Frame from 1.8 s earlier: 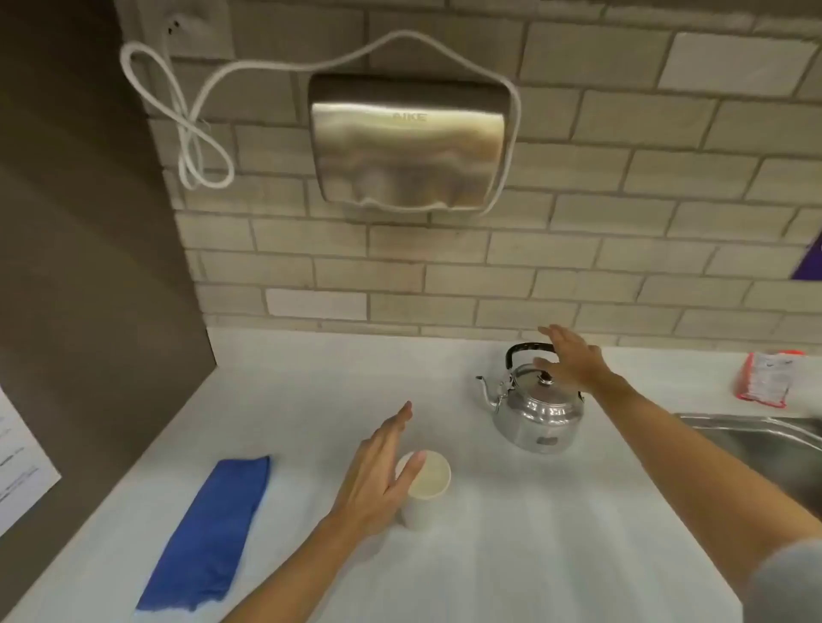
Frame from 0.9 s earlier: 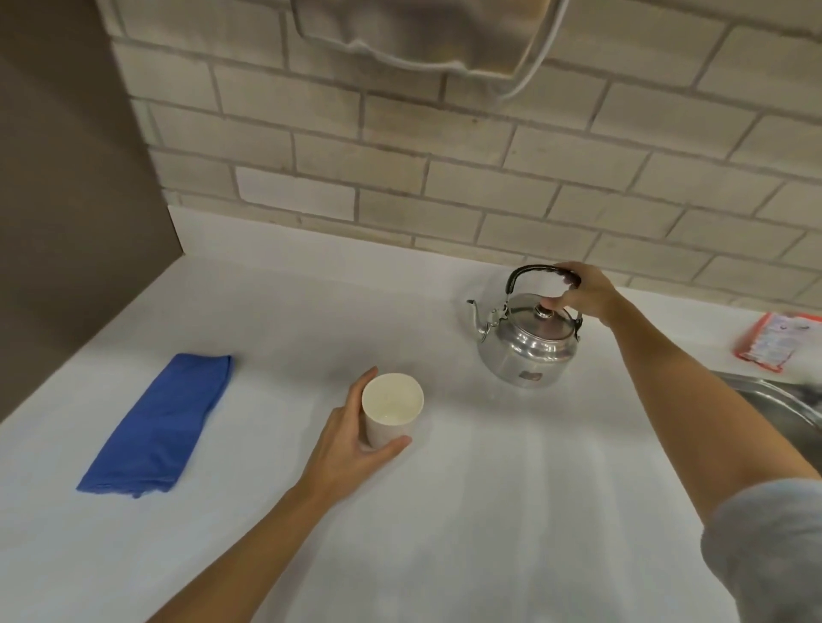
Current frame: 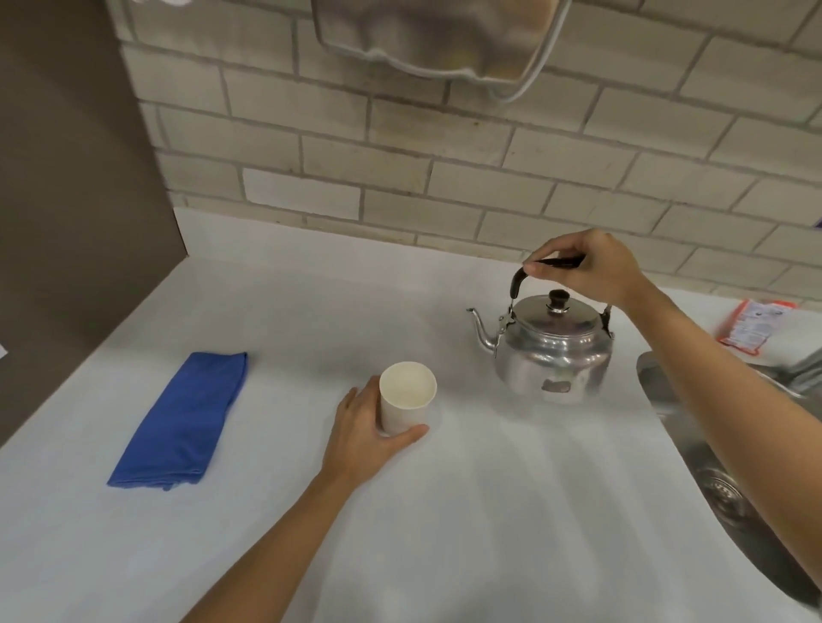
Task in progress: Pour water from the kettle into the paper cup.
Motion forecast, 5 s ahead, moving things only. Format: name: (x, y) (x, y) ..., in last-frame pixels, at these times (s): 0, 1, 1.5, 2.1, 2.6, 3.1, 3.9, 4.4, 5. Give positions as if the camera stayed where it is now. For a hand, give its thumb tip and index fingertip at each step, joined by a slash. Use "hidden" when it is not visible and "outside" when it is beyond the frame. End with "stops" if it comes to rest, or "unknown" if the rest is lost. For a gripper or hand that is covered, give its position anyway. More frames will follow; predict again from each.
silver kettle with black handle: (552, 346) (540, 381) (538, 387) (535, 381) (542, 383) (543, 380) stops
left hand: (427, 426)/(394, 382) (423, 424)/(396, 383) (403, 431)/(367, 383) (403, 429)/(374, 385) stops
right hand: (524, 265)/(528, 264) (464, 314)/(466, 302) (453, 324)/(457, 316) (444, 320)/(449, 311) (448, 322)/(454, 313) (447, 320)/(453, 311) stops

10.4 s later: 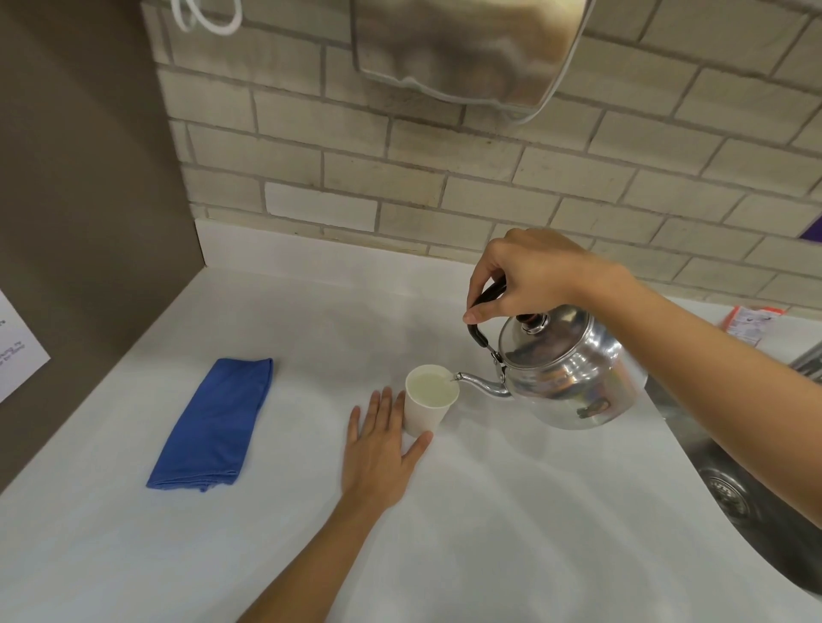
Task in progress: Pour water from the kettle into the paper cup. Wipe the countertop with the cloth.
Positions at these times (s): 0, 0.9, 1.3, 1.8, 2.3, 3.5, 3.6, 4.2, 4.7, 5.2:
silver kettle with black handle: (569, 366) (537, 356) (524, 324) stops
blue cloth: (214, 424) (214, 424) (214, 424) (214, 424) (214, 424) (318, 428) (341, 383) (276, 392) (272, 512) (277, 512)
left hand: (425, 430)/(394, 387) (424, 430)/(395, 389) (426, 431)/(396, 389) (425, 430)/(397, 389) (338, 406)/(328, 373) (177, 438)/(183, 401) (180, 439)/(186, 402) (163, 447)/(170, 408) (154, 468)/(168, 430) (129, 526)/(141, 484)
right hand: (458, 318)/(468, 304) (525, 287)/(545, 297) (519, 270)/(527, 278) (520, 270)/(526, 275) (384, 282)/(390, 259) (291, 403)/(297, 372) (323, 362)/(333, 336) (235, 379)/(231, 347) (220, 505)/(203, 463) (225, 508)/(203, 469)

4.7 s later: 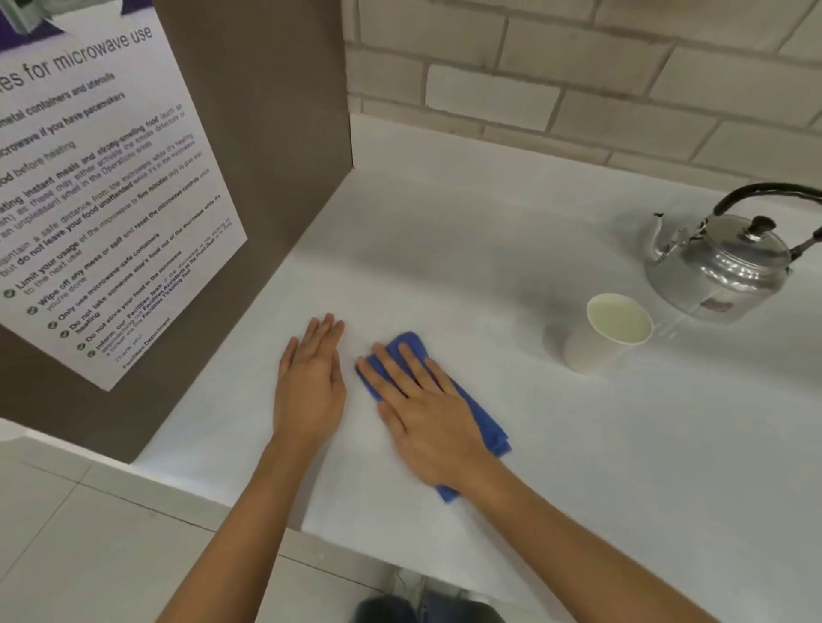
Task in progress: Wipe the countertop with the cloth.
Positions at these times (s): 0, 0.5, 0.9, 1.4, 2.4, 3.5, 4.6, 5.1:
white paper cup: (609, 331) (609, 331) (609, 331) (609, 331) (609, 331) (609, 331) (608, 324) (721, 303)
blue cloth: (433, 414) (438, 415) (436, 423) (502, 387) (631, 515) (740, 395) (631, 480) (657, 440)
left hand: (328, 352)/(336, 321) (314, 398)/(319, 364) (310, 396)/(297, 359) (353, 381)/(345, 346) (483, 404)/(480, 375) (548, 435)/(545, 397) (677, 499)/(625, 419) (696, 450)/(683, 388)
right hand: (386, 397)/(370, 356) (391, 400)/(370, 362) (390, 412)/(365, 375) (459, 365)/(449, 324) (568, 485)/(556, 430) (678, 360)/(673, 324) (571, 340)/(604, 307) (671, 308)/(717, 281)

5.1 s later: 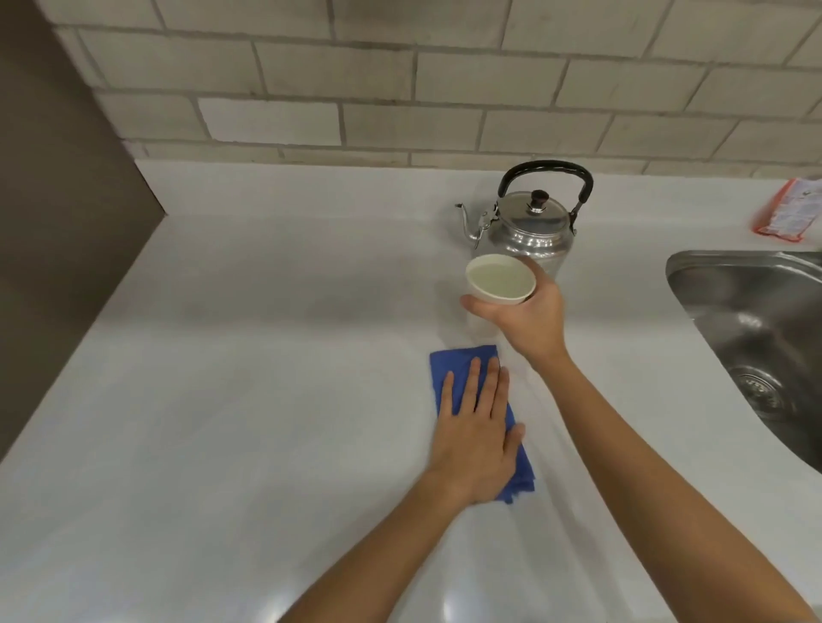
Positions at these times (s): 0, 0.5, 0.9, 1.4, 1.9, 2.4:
white paper cup: (501, 283) (533, 286) (508, 296) (464, 320) (427, 319) (410, 313)
blue cloth: (479, 421) (412, 346) (409, 334) (378, 403) (254, 359) (221, 399)
left hand: (517, 418)/(499, 364) (436, 343)/(410, 301) (429, 325)/(414, 289) (407, 395)/(386, 349) (280, 346)/(260, 308) (251, 388)/(233, 341)
right hand: (463, 298)/(494, 264) (495, 294)/(526, 267) (474, 301)/(506, 275) (430, 329)/(462, 300) (393, 328)/(423, 301) (376, 327)/(408, 295)

